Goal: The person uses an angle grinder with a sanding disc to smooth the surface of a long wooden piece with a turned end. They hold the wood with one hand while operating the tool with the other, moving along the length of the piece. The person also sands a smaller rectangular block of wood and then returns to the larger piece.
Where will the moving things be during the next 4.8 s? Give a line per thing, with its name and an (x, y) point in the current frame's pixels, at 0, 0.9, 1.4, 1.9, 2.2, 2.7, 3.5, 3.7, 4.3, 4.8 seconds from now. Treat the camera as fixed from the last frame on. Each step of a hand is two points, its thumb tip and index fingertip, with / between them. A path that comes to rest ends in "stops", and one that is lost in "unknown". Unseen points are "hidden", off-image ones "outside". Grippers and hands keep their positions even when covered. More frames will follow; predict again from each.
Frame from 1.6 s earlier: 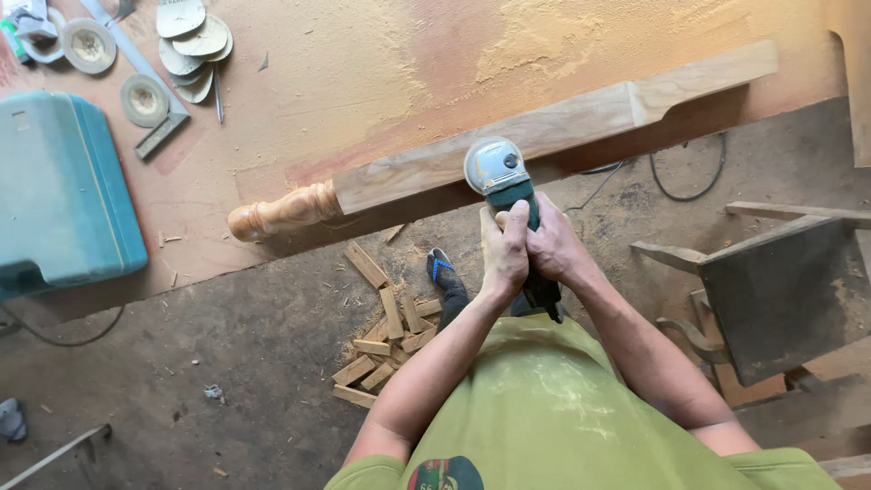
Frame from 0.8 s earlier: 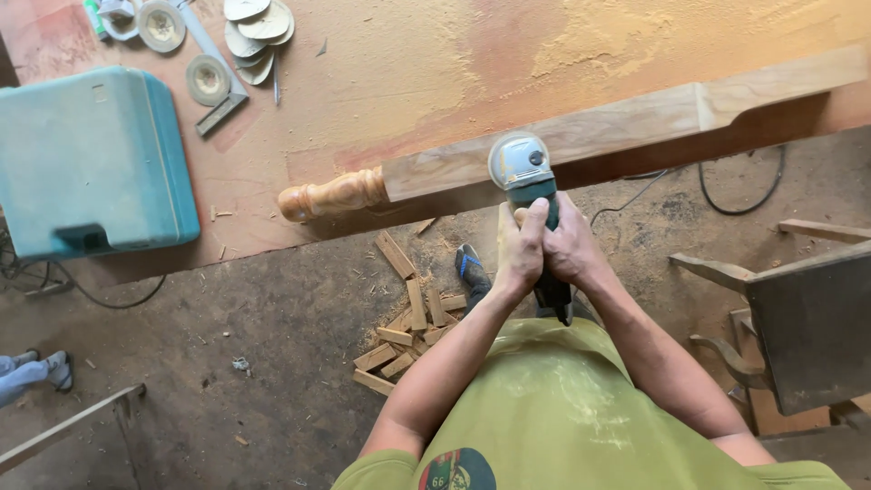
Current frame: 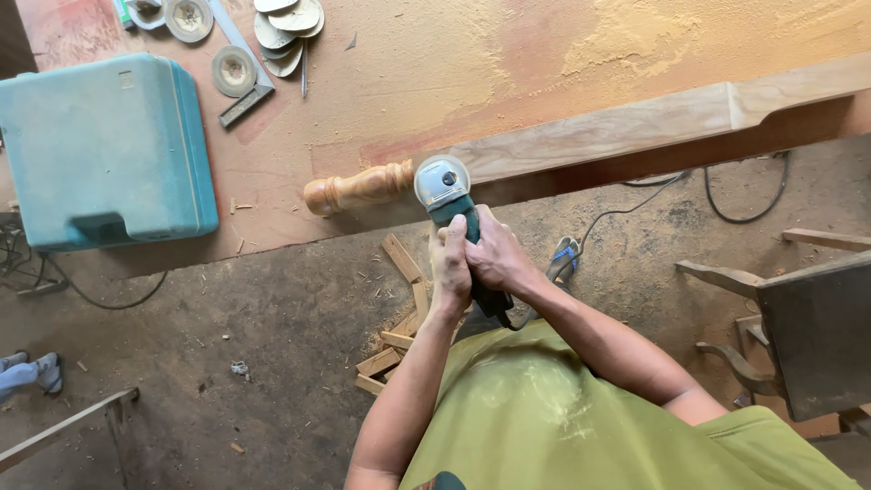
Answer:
teal angle grinder with sanding disc: (455, 216) (500, 185) (556, 171) (620, 155) (657, 148) (726, 140) outside (852, 187) (773, 201) (697, 173)
long wooden leg with turned end: (578, 137) (578, 137) (578, 137) (578, 137) (578, 137) (578, 137) (592, 119) (584, 149) (603, 143) (591, 143)
left hand: (461, 213)/(461, 213) (510, 181)/(505, 197) (568, 169)/(557, 185) (635, 149)/(617, 168) (677, 141)/(654, 160) (750, 134)/(715, 153) (556, 143)/(562, 128) (549, 179)/(569, 134) (562, 163)/(548, 137) (566, 175)/(557, 114)
right hand: (447, 228)/(466, 227) (493, 193)/(508, 194) (551, 181)/(564, 187) (615, 166)/(622, 171) (652, 160)/(657, 165) (722, 149)/(719, 151) outside (827, 182)/(818, 183) (749, 201)/(749, 197) (664, 180)/(677, 180)

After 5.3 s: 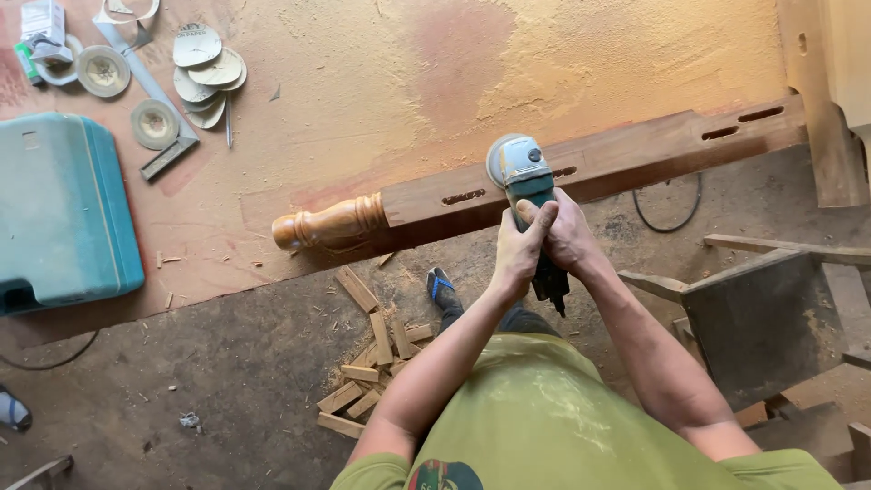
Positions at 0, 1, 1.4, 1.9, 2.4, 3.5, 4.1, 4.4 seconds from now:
teal angle grinder with sanding disc: (531, 197) (434, 222) (402, 232) (442, 223) (485, 211) (483, 210) (406, 249) (439, 245)
left hand: (559, 201)/(540, 213) (447, 225)/(443, 235) (417, 234)/(417, 246) (456, 227)/(450, 238) (500, 217)/(488, 228) (496, 214)/(484, 227) (422, 251)/(420, 259) (457, 252)/(449, 259)
right hand: (520, 202)/(530, 206) (424, 233)/(436, 230) (391, 246)/(411, 240) (432, 235)/(447, 229) (476, 222)/(486, 217) (471, 218)/(481, 213) (399, 262)/(414, 252) (430, 262)/(442, 250)

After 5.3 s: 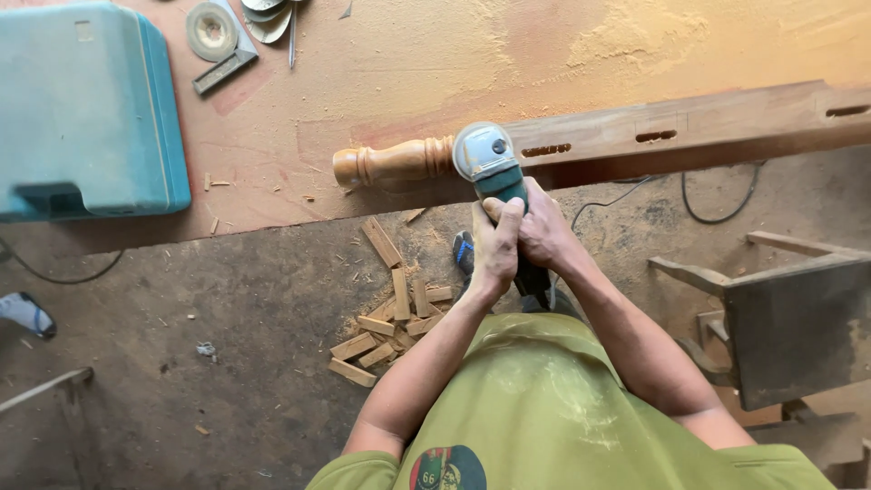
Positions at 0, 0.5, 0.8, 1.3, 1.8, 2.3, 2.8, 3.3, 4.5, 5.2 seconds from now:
teal angle grinder with sanding disc: (502, 191) (532, 189) (512, 185) (593, 168) (677, 153) (737, 146) (805, 135) (870, 128) (742, 143) (646, 158)
left hand: (517, 197)/(504, 208) (550, 199)/(531, 207) (533, 197)/(516, 203) (610, 178)/(587, 191) (691, 164)/(660, 179) (752, 157)/(714, 171) (819, 148)/(771, 163) outside/(828, 160) (760, 154)/(717, 172) (655, 168)/(630, 186)
right hand: (491, 204)/(503, 193) (525, 202)/(532, 196) (504, 204)/(513, 191) (593, 185)/(593, 174) (686, 166)/(680, 161) (748, 156)/(737, 151) (821, 143)/(804, 140) outside/(856, 134) (742, 147)/(734, 151) (652, 167)/(653, 166)

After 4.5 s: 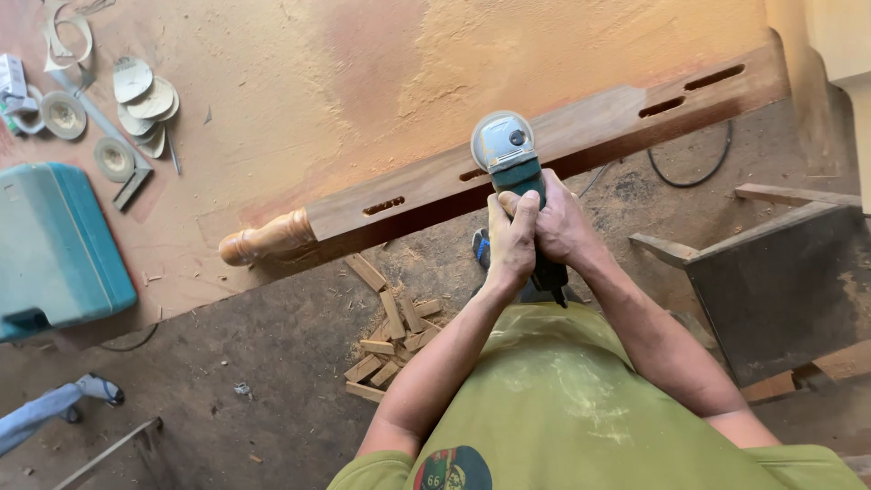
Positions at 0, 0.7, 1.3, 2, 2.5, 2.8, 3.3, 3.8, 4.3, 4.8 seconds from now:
teal angle grinder with sanding disc: (520, 181) (440, 211) (509, 198) (567, 181) (587, 194) (531, 210) (589, 184) (659, 168) (715, 156) (788, 135)
long wooden leg with turned end: (536, 137) (536, 137) (536, 137) (536, 137) (471, 169) (448, 187) (457, 188) (467, 185) (474, 180) (484, 173)
left hand: (535, 190)/(520, 206) (453, 218)/(450, 232) (522, 204)/(511, 211) (585, 191)/(565, 200) (429, 184)/(429, 154) (406, 206)/(406, 175) (415, 215)/(395, 177) (418, 220)/(394, 176) (411, 218)/(394, 177) (419, 216)/(401, 173)
right hand: (506, 193)/(521, 188) (427, 228)/(446, 219) (497, 210)/(513, 202) (558, 195)/(570, 191) (560, 207)/(577, 199) (509, 223)/(530, 209) (572, 190)/(587, 179) (639, 176)/(653, 169) (694, 162)/(705, 155) (765, 126)/(776, 130)

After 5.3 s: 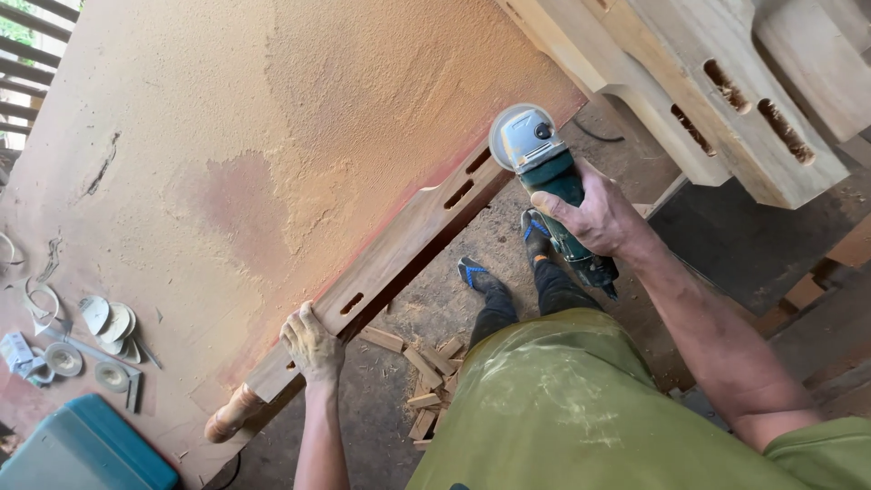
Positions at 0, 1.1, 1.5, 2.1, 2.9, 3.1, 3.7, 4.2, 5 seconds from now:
teal angle grinder with sanding disc: (553, 185) (462, 266) (435, 296) (397, 336) (401, 298) (380, 320) (337, 366) (307, 397) (268, 440)
long wooden leg with turned end: (381, 268) (385, 262) (386, 259) (372, 274) (360, 278) stops
left hand: (349, 324)/(309, 305) (337, 322)/(309, 303) (322, 332)/(309, 300) (324, 327)/(302, 304) (406, 308)/(414, 304) (384, 329)/(395, 328) (338, 374)/(357, 367) (309, 401)/(330, 392) (280, 436)/(298, 434)
right hand: (529, 193)/(549, 176) (447, 280)/(467, 257) (417, 309)/(441, 291) (379, 353)/(404, 330) (396, 313)/(412, 299) (375, 337)/(393, 323) (330, 387)/(347, 365) (296, 422)/(315, 398) (253, 473)/(274, 446)

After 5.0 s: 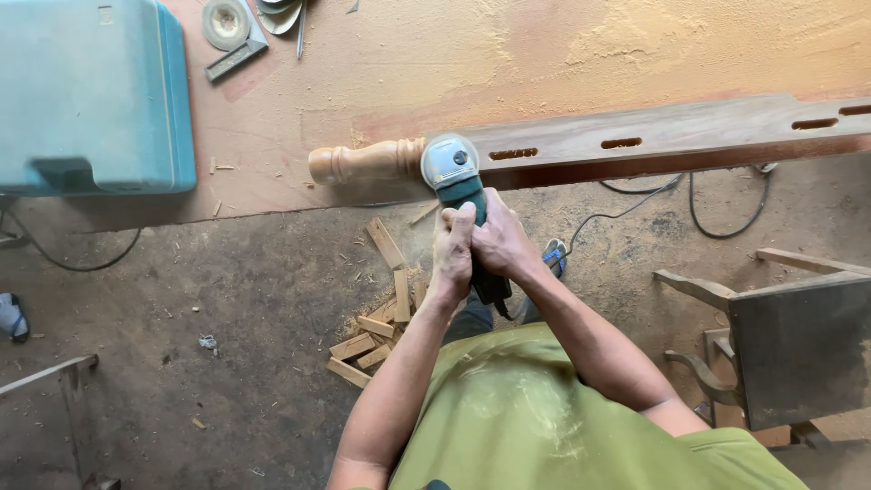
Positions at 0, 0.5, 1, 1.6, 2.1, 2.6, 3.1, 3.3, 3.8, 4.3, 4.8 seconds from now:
teal angle grinder with sanding disc: (463, 199) (570, 211) outside outside outside outside (829, 272) (788, 254) (749, 243) (755, 248) (742, 239)
long wooden leg with turned end: (592, 137) (592, 137) (551, 142) (545, 69) (651, 252) (631, 206) (638, 187) (639, 190) (628, 195) stops
left hand: (472, 205)/(471, 222) (455, 208)/(482, 190) (857, 166)/outside outside outside (700, 229)/(682, 202) (702, 205)/(675, 164) (703, 203)/(669, 164) (681, 186)/(661, 158) stops
right hand: (449, 212)/(465, 209) (532, 237)/(555, 207) (865, 332)/outside outside outside (833, 315)/(849, 292) (794, 282)/(803, 263) (760, 264)/(772, 247) (716, 254)/(731, 240) (729, 261)/(740, 244) (713, 251)/(724, 235)

